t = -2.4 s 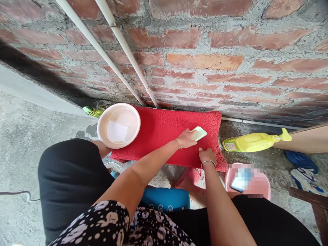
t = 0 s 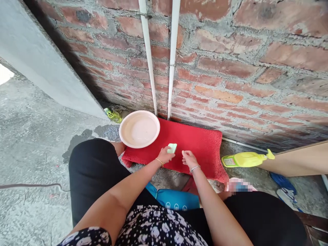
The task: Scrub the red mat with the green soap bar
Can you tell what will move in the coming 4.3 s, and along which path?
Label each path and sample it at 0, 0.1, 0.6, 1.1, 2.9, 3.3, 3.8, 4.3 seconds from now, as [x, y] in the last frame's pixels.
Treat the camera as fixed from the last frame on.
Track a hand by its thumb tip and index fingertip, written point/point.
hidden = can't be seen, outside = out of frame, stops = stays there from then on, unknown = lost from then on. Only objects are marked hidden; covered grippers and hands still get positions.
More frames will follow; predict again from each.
pale green soap-shaped scrubber: [172, 148] [173, 151] [177, 148] [175, 145] [215, 159] [178, 153] [199, 158] [222, 169]
left hand: [175, 154]/[172, 149] [175, 161]/[173, 149] [174, 158]/[177, 146] [167, 156]/[171, 145] [161, 157]/[156, 147] stops
right hand: [183, 151]/[183, 153] [178, 152]/[177, 154] [176, 149]/[178, 149] [172, 145]/[178, 142] [210, 160]/[218, 160] [177, 161]/[180, 152] [196, 164]/[203, 158] [217, 172]/[226, 169]

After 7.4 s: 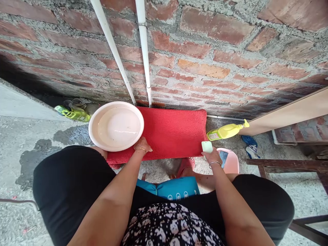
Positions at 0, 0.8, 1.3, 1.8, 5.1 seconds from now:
pale green soap-shaped scrubber: [207, 147] [188, 142] [197, 144] [206, 146] hidden
right hand: [202, 152]/[208, 148] [188, 148]/[193, 138] unknown

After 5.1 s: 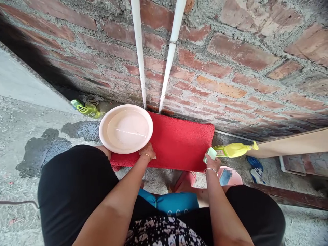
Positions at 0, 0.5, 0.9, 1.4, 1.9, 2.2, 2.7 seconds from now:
pale green soap-shaped scrubber: hidden [176, 136] [176, 134] [176, 131] [169, 126] [164, 122] [211, 134]

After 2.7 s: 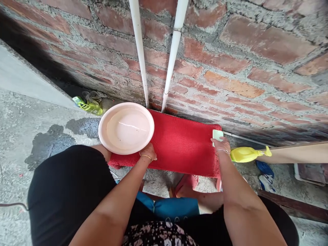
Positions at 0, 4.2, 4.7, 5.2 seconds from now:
pale green soap-shaped scrubber: [218, 137] [210, 154] [188, 152] [210, 155]
left hand: [156, 159]/[152, 150] [153, 156]/[151, 149] [152, 156]/[151, 149] [144, 156]/[140, 150]
right hand: [211, 139]/[218, 137] [205, 159]/[212, 156] [186, 160]/[191, 152] [204, 156]/[210, 156]

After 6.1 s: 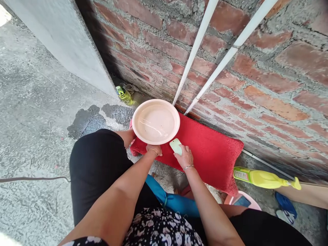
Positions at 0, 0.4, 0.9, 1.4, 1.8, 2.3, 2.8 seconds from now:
pale green soap-shaped scrubber: [176, 147] [194, 153] [179, 145] [170, 146] [220, 167] [190, 153] [196, 151]
right hand: [176, 153]/[180, 145] [193, 159]/[198, 152] [175, 152]/[181, 148] [169, 153]/[173, 148] [214, 166]/[220, 169] [188, 160]/[193, 156] [192, 155]/[197, 154]

